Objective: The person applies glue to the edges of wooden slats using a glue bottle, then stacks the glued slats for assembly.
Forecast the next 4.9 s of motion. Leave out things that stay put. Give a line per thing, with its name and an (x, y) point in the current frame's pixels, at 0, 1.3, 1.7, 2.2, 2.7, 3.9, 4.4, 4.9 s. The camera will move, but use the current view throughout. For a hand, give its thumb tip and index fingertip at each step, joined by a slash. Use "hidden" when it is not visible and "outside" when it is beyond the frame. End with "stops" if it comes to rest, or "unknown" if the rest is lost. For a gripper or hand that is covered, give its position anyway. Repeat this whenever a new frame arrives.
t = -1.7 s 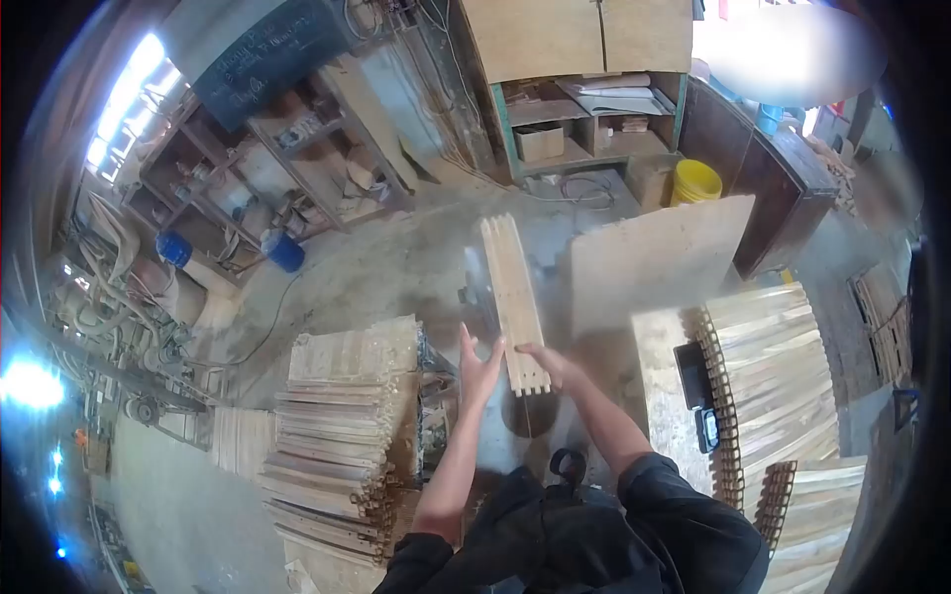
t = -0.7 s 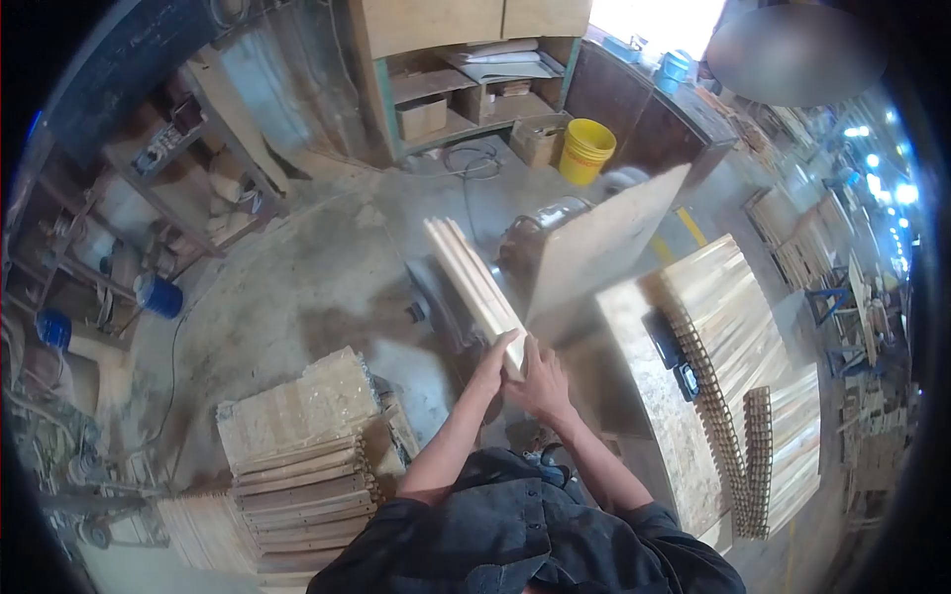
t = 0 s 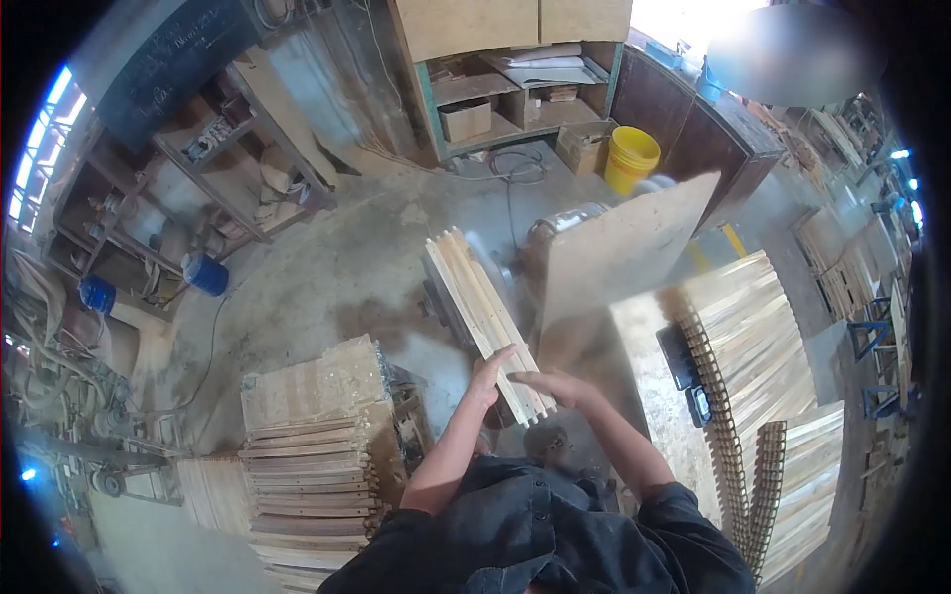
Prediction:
bundle of wooden slats: (487, 324) (465, 287) (493, 351) (476, 306) (494, 343) (481, 332) (500, 349) (474, 302)
left hand: (513, 348)/(515, 344) (484, 261)/(462, 235) (515, 339)/(491, 309) (495, 275)/(467, 248) (521, 308)/(486, 279) (500, 291)/(467, 265) (528, 328)/(492, 298) unknown
right hand: (513, 381)/(517, 381) (492, 341)/(495, 354) (519, 417)/(522, 426) (497, 361)/(487, 376) (521, 394)/(502, 416) (504, 393)/(501, 399) (526, 409)/(526, 418) (495, 356)/(509, 377)

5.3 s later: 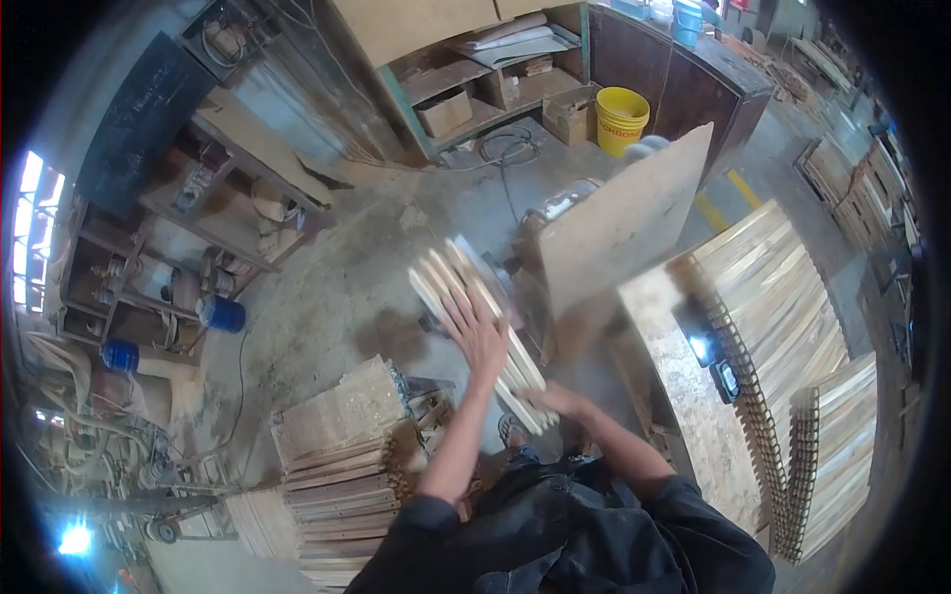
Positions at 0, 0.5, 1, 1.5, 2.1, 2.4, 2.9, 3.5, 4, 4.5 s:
bundle of wooden slats: (481, 336) (480, 339) (494, 363) (471, 310) (508, 364) (509, 363) (478, 314) (466, 307) (505, 366) (477, 328)
left hand: (506, 313)/(466, 288) (510, 320)/(469, 296) (531, 349)/(486, 322) (499, 275)/(461, 246) (547, 339)/(508, 305) (549, 342)/(507, 308) (501, 289)/(457, 269) (474, 261)/(436, 243) (530, 341)/(487, 317) (508, 305)/(463, 283)
right hand: (516, 393)/(525, 401) (512, 396)/(522, 401) (527, 416)/(529, 426) (507, 338)/(490, 373) (549, 405)/(527, 436) (552, 408)/(530, 437) (510, 363)/(519, 370) (499, 356)/(518, 365) (540, 420)/(544, 419) (511, 381)/(518, 384)

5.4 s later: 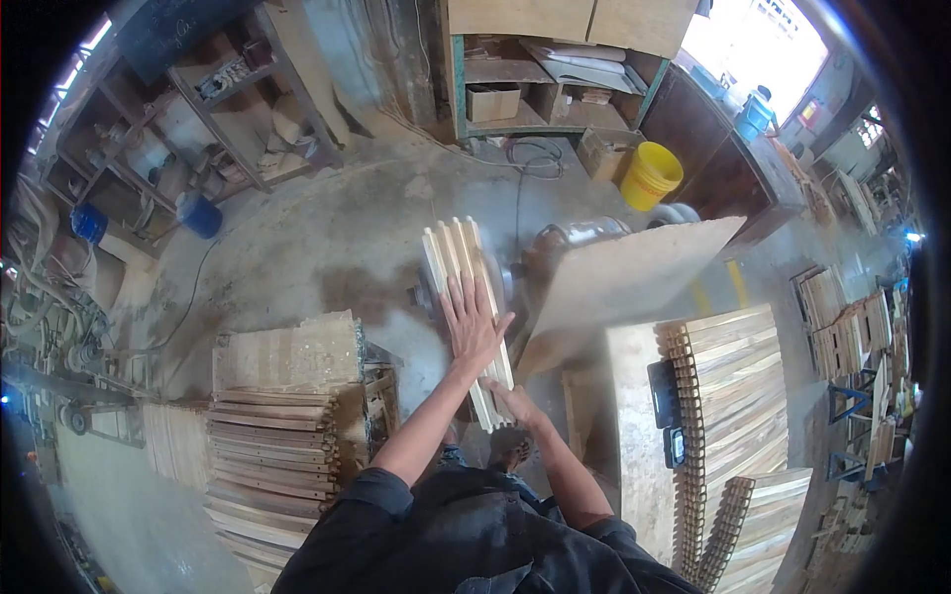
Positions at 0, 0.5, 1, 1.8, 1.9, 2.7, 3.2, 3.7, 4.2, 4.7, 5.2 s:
bundle of wooden slats: (470, 321) (473, 347) (480, 366) (475, 319) (477, 329) (466, 302) (475, 362) (476, 317) (487, 361) (481, 352) (475, 314)
left hand: (510, 313)/(475, 276) (515, 347)/(481, 309) (520, 365)/(485, 325) unknown
right hand: (485, 380)/(490, 395) (490, 410)/(494, 420) (494, 425)/(491, 430) (498, 359)/(463, 390) (500, 372)/(465, 400) (485, 355)/(483, 360) (494, 418)/(501, 426) (493, 366)/(467, 390) (498, 410)/(473, 424) (496, 412)/(492, 417) (488, 375)/(491, 397)

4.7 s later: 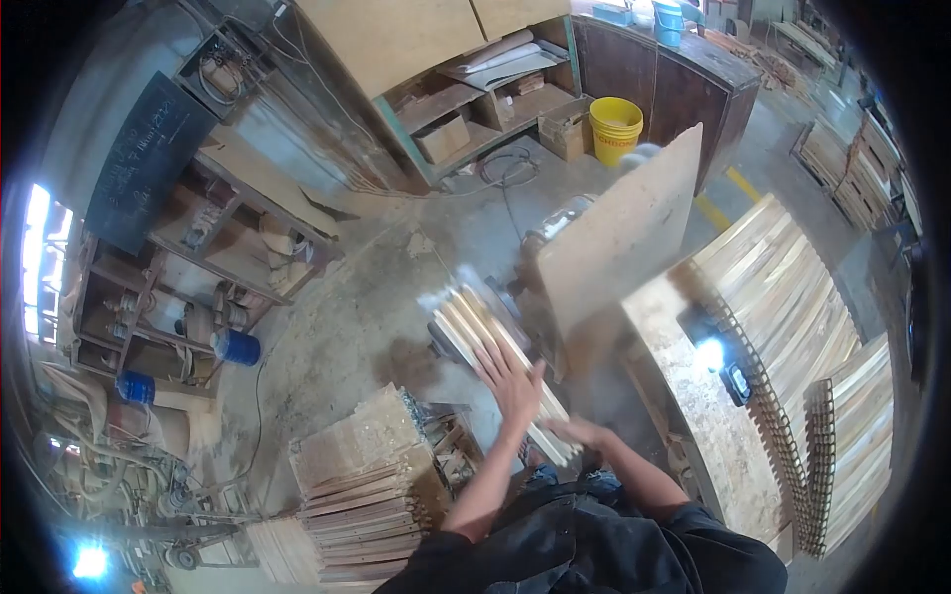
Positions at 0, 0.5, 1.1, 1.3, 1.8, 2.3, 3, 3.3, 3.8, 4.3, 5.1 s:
bundle of wooden slats: (507, 376) (485, 345) (479, 331) (515, 373) (485, 335) (542, 385) (705, 287) (664, 283) (491, 360) (506, 374) (504, 374)
left hand: (540, 360)/(496, 338) (517, 329)/(474, 308) (507, 309)/(466, 288) (556, 360)/(513, 337) (518, 338)/(491, 300) (524, 405)/(560, 366) (724, 326)/(699, 276) (696, 342)/(659, 305) (532, 378)/(473, 369) unknown
right hand: (540, 424)/(546, 429) (518, 394)/(537, 411) (510, 362)/(500, 390) (553, 413)/(539, 436) (511, 376)/(519, 377) (581, 420)/(578, 440) (765, 433)/(736, 429) (669, 407)/(698, 374) (537, 425)/(541, 423) (536, 431)/(533, 437) (538, 427)/(546, 428)

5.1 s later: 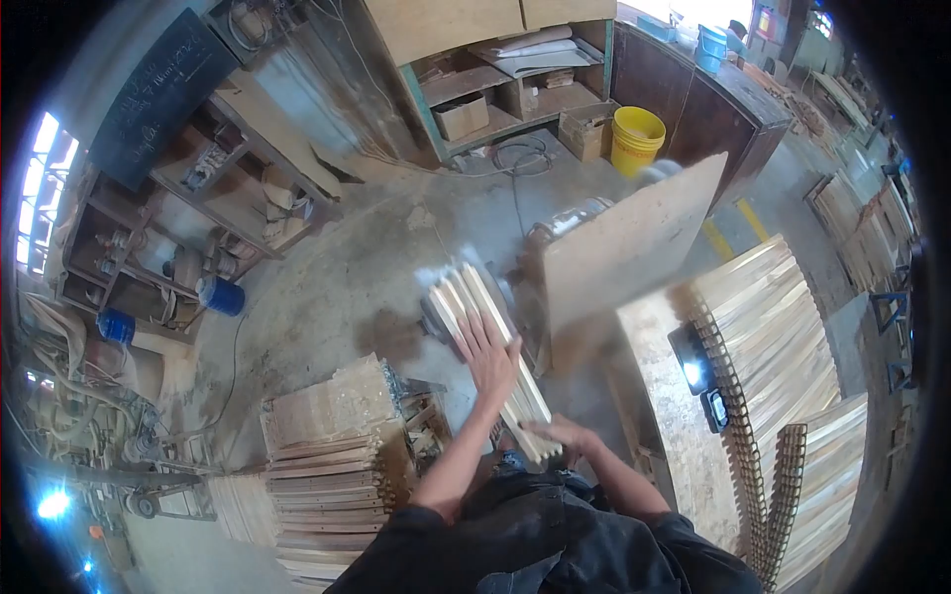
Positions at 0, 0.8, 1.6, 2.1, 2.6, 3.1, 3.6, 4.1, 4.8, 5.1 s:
bundle of wooden slats: (492, 362) (501, 378) (503, 373) (485, 340) (469, 313) (497, 374) (473, 321) (479, 338) (485, 348) (490, 362)
left hand: (517, 337)/(482, 310) (530, 348)/(487, 320) (532, 327)/(492, 292) (513, 306)/(473, 271) (499, 297)/(458, 270) (536, 368)/(494, 336) (507, 298)/(467, 269) (513, 321)/(472, 296) (522, 336)/(478, 308) unknown
right hand: (518, 421)/(524, 422) (536, 425)/(528, 439) (538, 403)/(506, 430) (520, 376)/(500, 395) (501, 358)/(504, 363) (531, 424)/(528, 430) (506, 356)/(485, 379) (510, 384)/(501, 392) (516, 398)/(520, 413) (521, 414)/(524, 430)

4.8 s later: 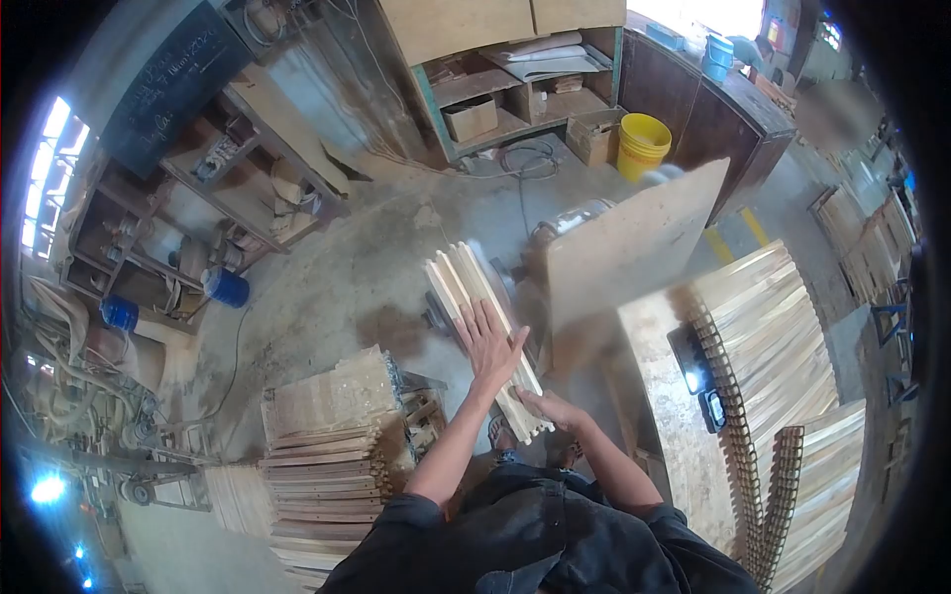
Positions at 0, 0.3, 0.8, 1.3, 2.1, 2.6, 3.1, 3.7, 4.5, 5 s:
bundle of wooden slats: (487, 340) (492, 355) (497, 358) (485, 317) (483, 323) (501, 362) (516, 368) (700, 477) (712, 493) (712, 493)
right hand: (516, 390)/(520, 407) (521, 406)/(523, 423) (530, 403)/(512, 424) (519, 353)/(501, 375) (508, 368)/(504, 369) (528, 406)/(522, 415) (544, 442)/(554, 455) (678, 542)/(714, 529) (729, 555)/(737, 547) (724, 547)/(739, 543)

